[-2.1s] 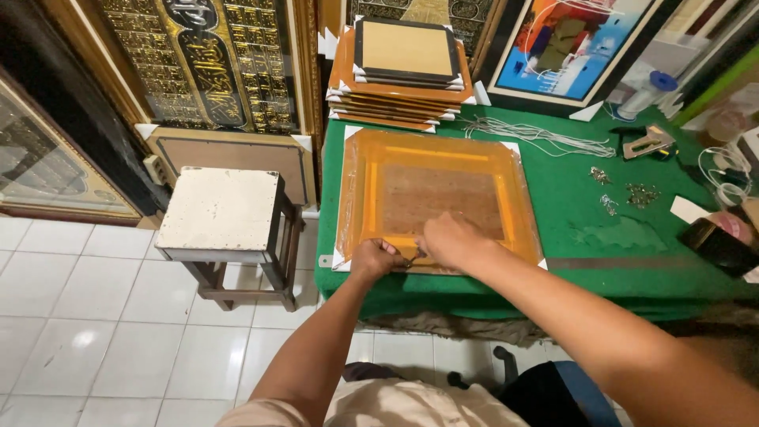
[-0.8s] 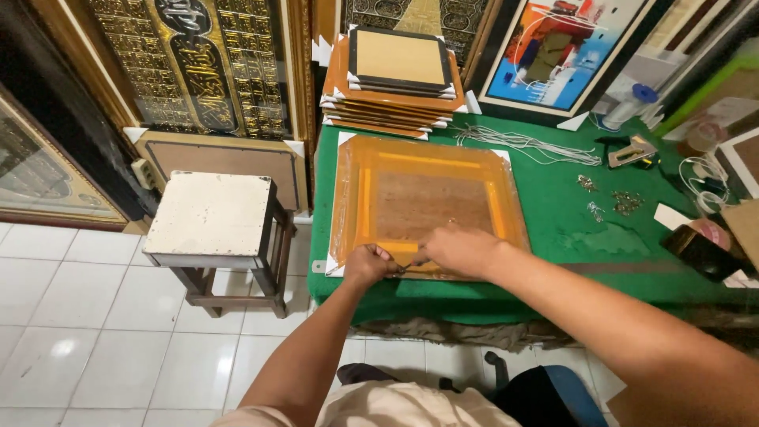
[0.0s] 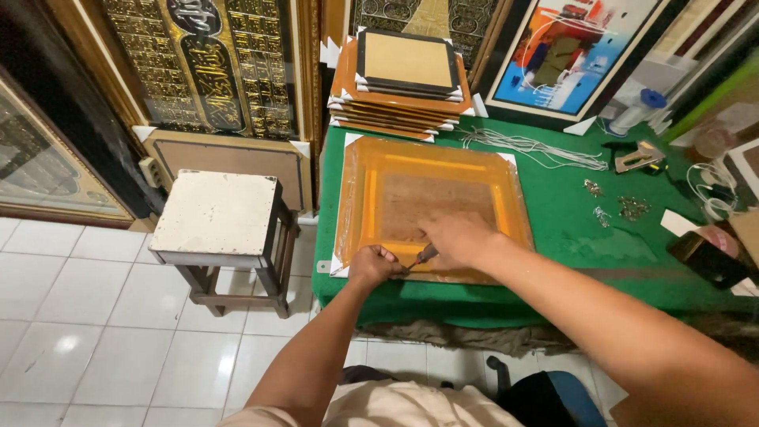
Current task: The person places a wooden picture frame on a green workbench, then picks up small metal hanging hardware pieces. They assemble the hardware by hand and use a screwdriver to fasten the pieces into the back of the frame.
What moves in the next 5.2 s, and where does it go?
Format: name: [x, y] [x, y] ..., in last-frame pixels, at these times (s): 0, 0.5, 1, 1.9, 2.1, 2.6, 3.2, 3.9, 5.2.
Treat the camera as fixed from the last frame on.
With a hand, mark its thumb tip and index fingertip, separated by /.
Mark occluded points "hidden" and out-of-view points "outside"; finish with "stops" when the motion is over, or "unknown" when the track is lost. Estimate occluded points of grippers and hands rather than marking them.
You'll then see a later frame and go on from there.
right hand: [437, 261]/[429, 240] [423, 251]/[429, 259] [447, 256]/[427, 250] [441, 258]/[421, 254] [435, 257]/[426, 267] [428, 265]/[426, 241] [418, 252]/[430, 253] [435, 258]/[431, 263] [422, 254]/[434, 255]

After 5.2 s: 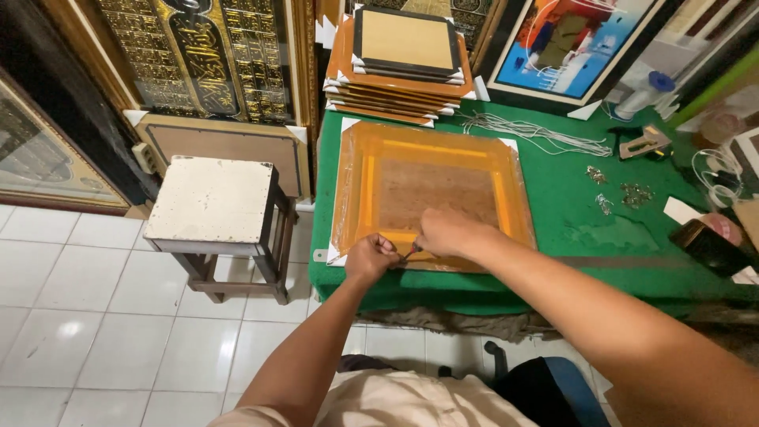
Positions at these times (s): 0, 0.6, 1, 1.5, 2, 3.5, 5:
right hand: [419, 246]/[431, 247] [414, 245]/[420, 245] [436, 247]/[425, 233] [410, 245]/[417, 245] [423, 244]/[419, 240] [436, 245]/[434, 240] [436, 246]/[429, 240]

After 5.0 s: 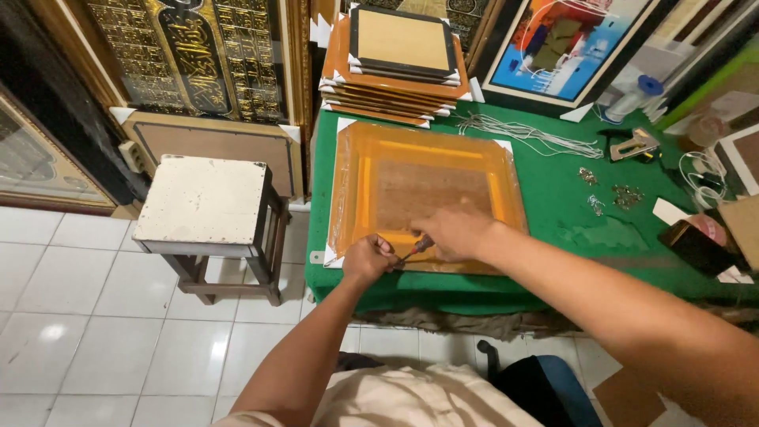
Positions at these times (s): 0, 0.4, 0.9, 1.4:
right hand: [433, 249]/[426, 243] [420, 252]/[415, 256] [428, 244]/[418, 243] [421, 246]/[418, 239]

